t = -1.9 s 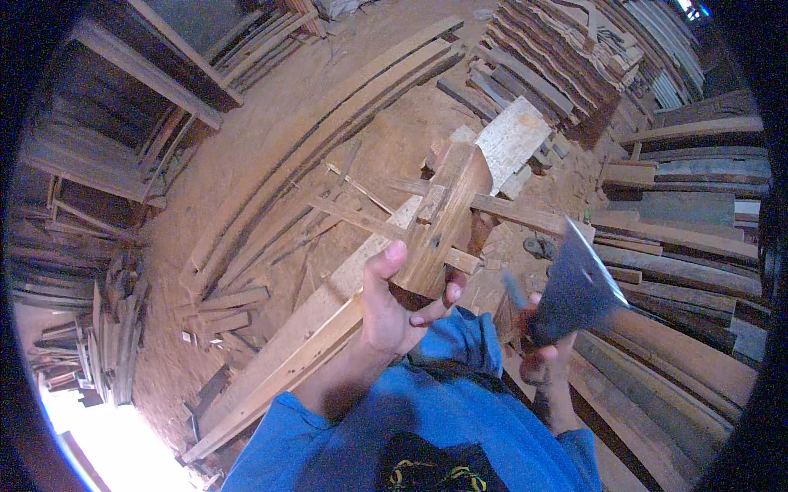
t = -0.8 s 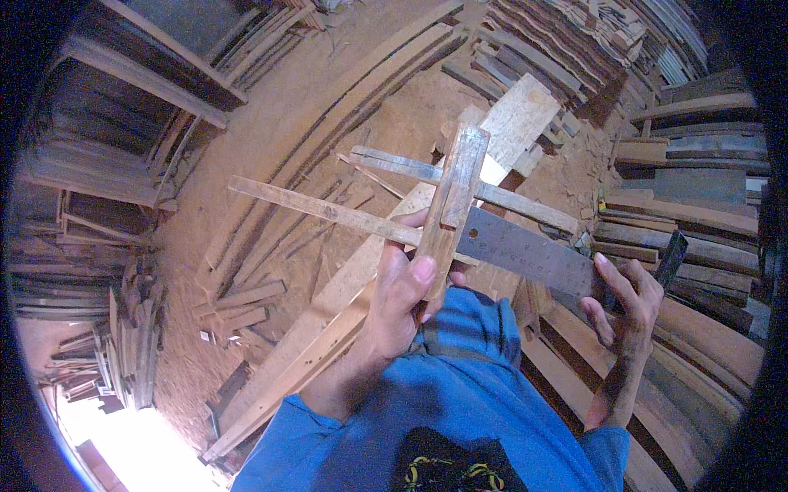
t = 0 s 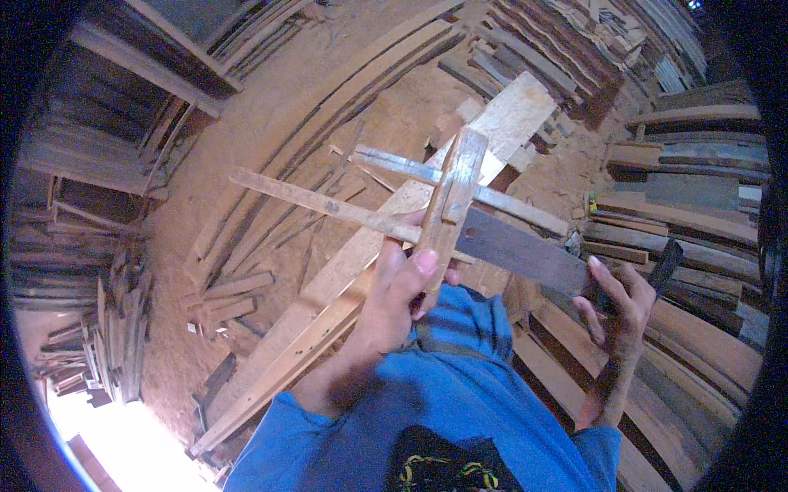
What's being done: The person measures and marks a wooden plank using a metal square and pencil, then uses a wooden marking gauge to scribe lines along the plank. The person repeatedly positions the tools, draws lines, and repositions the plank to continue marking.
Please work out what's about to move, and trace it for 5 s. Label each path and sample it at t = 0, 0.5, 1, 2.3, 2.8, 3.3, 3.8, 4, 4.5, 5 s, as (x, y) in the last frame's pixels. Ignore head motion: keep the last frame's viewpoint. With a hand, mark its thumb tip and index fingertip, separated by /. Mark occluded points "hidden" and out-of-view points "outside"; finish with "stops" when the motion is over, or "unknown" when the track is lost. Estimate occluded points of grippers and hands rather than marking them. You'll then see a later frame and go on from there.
wooden marking gauge: (449, 212) (393, 260) (415, 242) (532, 74) (583, 233) (527, 242) (464, 218) (460, 221) (480, 198) (496, 183)
metal try square with dark handle: (542, 262) (518, 143) (477, 122) (493, 133) stops
long pale notched wooden plank: (339, 317) (339, 317) (339, 317) (398, 270) (374, 298) (374, 298) (371, 292) (369, 292) (383, 281) (384, 281)
left hand: (424, 254)/(428, 220) (370, 288)/(383, 254) (384, 255)/(382, 239) (454, 225)/(429, 187) (574, 251)/(566, 214) (494, 259)/(470, 211) (411, 258)/(401, 237) (411, 258)/(401, 236) (412, 262)/(401, 231) (408, 266)/(400, 232)
right hand: (577, 301)/(596, 259) (527, 166)/(538, 151) (484, 137)/(488, 118) (537, 86)/(550, 84) (600, 217)/(599, 205) (521, 284)/(507, 262) (446, 233)/(471, 220) (443, 229)/(468, 217) (466, 207)/(496, 198) (481, 193)/(499, 187)

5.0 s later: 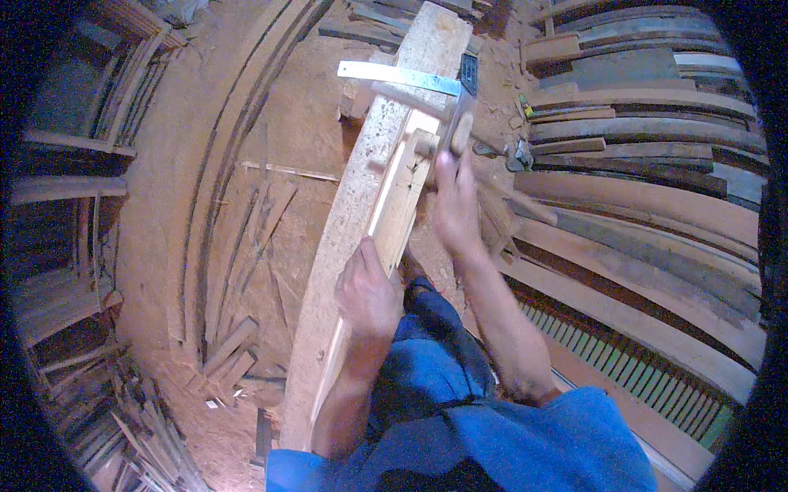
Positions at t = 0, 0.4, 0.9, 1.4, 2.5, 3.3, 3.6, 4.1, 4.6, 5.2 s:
wooden marking gauge: (453, 138) (449, 151) (482, 79) (398, 132) (375, 223) (253, 46) (203, 238) (251, 441) outside outside
long pale notched wooden plank: (366, 283) (364, 283) (387, 292) (373, 320) (358, 318) (347, 291) (299, 385) (299, 385) (299, 385) (301, 433)
left hand: (392, 270)/(366, 239) (392, 268)/(365, 240) (400, 263)/(372, 241) (314, 335)/(305, 359) (323, 350)/(324, 374) (324, 349)/(343, 394) (353, 361)/(348, 389) (366, 444)/(362, 440) (312, 489)/(318, 488) (289, 489)/outside
right hand: (444, 159)/(455, 140) (436, 177)/(454, 158) (501, 97)/(490, 82) (424, 116)/(383, 127) (393, 199)/(357, 220) (265, 7)/(243, 57) (192, 218)/(198, 230) (242, 443)/(247, 436) outside/(271, 490) outside

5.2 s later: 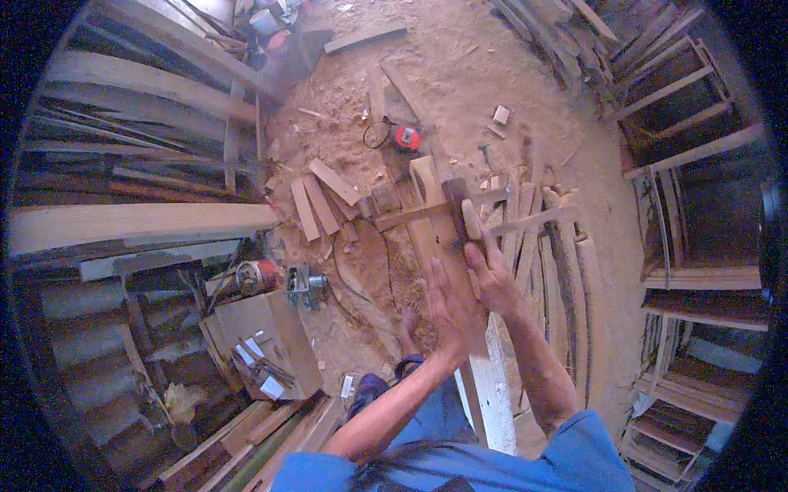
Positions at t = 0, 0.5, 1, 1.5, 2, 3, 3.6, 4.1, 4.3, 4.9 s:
wooden marking gauge: (464, 221) (467, 210) (474, 144) (642, 406) (487, 477) (445, 285) (450, 290) (476, 392) (539, 319) (389, 70)
long pale notched wooden plank: (465, 344) (462, 347) (459, 346) (476, 344) (490, 370) (472, 400) (472, 406) (474, 416) (481, 418) (473, 411)
left hand: (468, 292)/(440, 264) (473, 305)/(448, 269) (473, 302)/(434, 265) (408, 212)/(422, 158) (412, 219)/(441, 207) (430, 246)/(448, 264) (426, 244)/(457, 269) (423, 246)/(457, 267) (413, 243)/(467, 248) (378, 107)/(385, 98)
right hand: (466, 242)/(471, 209) (464, 250)/(473, 215) (479, 176)/(476, 157) (626, 435)/(630, 419) outside/(480, 479) (421, 251)/(412, 288) (431, 268)/(419, 300) (456, 367)/(447, 389) (450, 291)/(484, 342) (334, 145)/(372, 127)

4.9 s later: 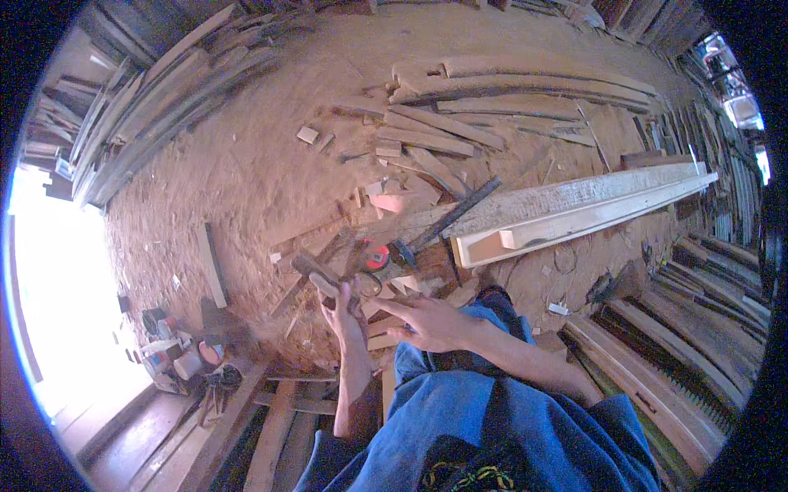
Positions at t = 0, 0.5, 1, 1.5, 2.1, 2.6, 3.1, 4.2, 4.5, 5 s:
wooden marking gauge: (320, 279) (312, 258) (332, 264) (565, 298) hidden hidden hidden hidden hidden hidden
metal try square with dark handle: (696, 162) (696, 162) (696, 162) (696, 162) (696, 162) (696, 162) (696, 162) (683, 169) (684, 176) (725, 198)
long pale notched wooden plank: (609, 215) (609, 215) (609, 215) (609, 215) (675, 187) (662, 181) (663, 181) (669, 188) (691, 187) (691, 187)
dark pencil: hidden hidden (491, 315) (619, 304) (635, 325) (687, 284) (701, 236) hidden hidden hidden
left hand: (346, 285)/(329, 275) (330, 260)/(317, 267) (346, 256)/(323, 259) (617, 225)/(616, 209) (680, 207)/(682, 188) (673, 185)/(664, 168) (667, 199)/(667, 168) (676, 196)/(672, 170) (695, 175)/(690, 157) (725, 201)/(722, 194)
right hand: (396, 333)/(378, 296) (453, 280)/(458, 277) (490, 324)/(485, 317) (621, 314)/(618, 309) (644, 317)/(636, 322) (688, 279)/(682, 289) (703, 232)/(698, 235) (691, 191)/(693, 185) (692, 194)/(694, 192) (722, 206)/(719, 206)

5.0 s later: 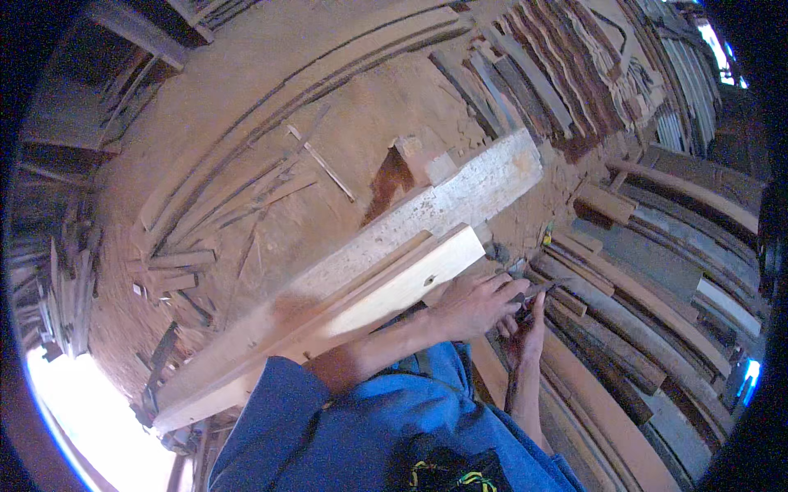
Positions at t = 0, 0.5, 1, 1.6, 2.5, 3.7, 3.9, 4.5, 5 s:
metal try square with dark handle: (532, 293) (417, 280) (437, 282) (437, 283) (435, 280) (462, 262) (462, 262) (462, 260) (455, 255)
dark pencil: hidden (524, 319) (511, 338) (500, 320) (477, 309) (506, 314) (506, 313) (500, 305) (496, 260)
left hand: (515, 318)/(521, 283) (391, 256)/(390, 250) (409, 267)/(402, 265) (409, 268)/(402, 270) (410, 266)/(404, 266) (437, 242)/(433, 245) stops
right hand: (537, 295)/(519, 297) (529, 311)/(514, 315) (502, 316)/(501, 320) (495, 307)/(498, 312) (463, 286)/(472, 297) (513, 303)/(513, 321) (512, 301)/(512, 317) (507, 293)/(508, 309) (499, 251)/(503, 268)

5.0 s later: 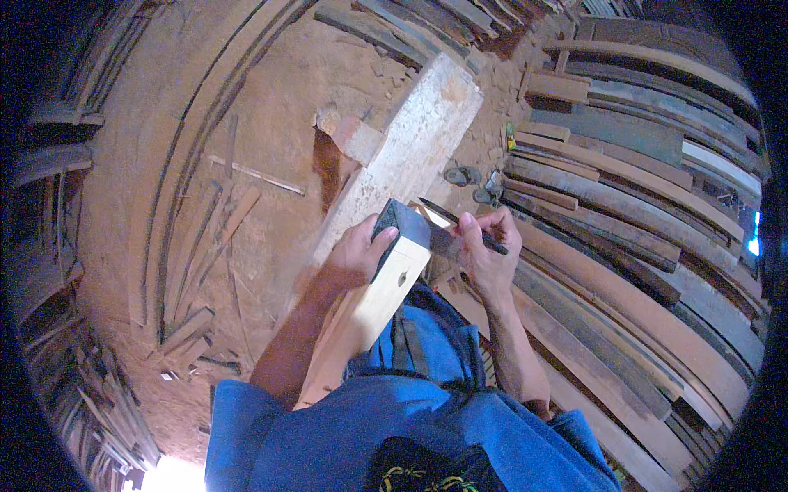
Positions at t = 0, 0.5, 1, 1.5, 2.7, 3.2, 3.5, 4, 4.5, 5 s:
metal try square with dark handle: (419, 230) (419, 234) (419, 234) (427, 236) (363, 427) (319, 477) (299, 488) (262, 478) (257, 482) (265, 485)
long pale notched wooden plank: (342, 338) (342, 338) (342, 338) (342, 338) (342, 338) (342, 338) (342, 338) (342, 338) (252, 489) (254, 490)
dark pencil: (464, 226) (469, 231) (463, 230) (504, 252) (356, 390) (315, 474) (290, 482) (235, 471) (240, 473) (243, 473)
left hand: (391, 227)/(387, 227) (389, 230)/(386, 231) (391, 231)/(388, 232) (387, 227)/(385, 226) (373, 431)/(371, 426) (328, 474)/(321, 472) (305, 484)/(299, 490) (265, 483)/(261, 491) (244, 470)/(246, 484) (243, 472)/(246, 480)
right hand: (464, 216)/(475, 231) (473, 222)/(482, 237) (462, 222)/(470, 234) (495, 240)/(511, 252) (355, 396)/(363, 388) (324, 479)/(316, 470) (299, 484)/(296, 480) (244, 476)/(245, 470) stops

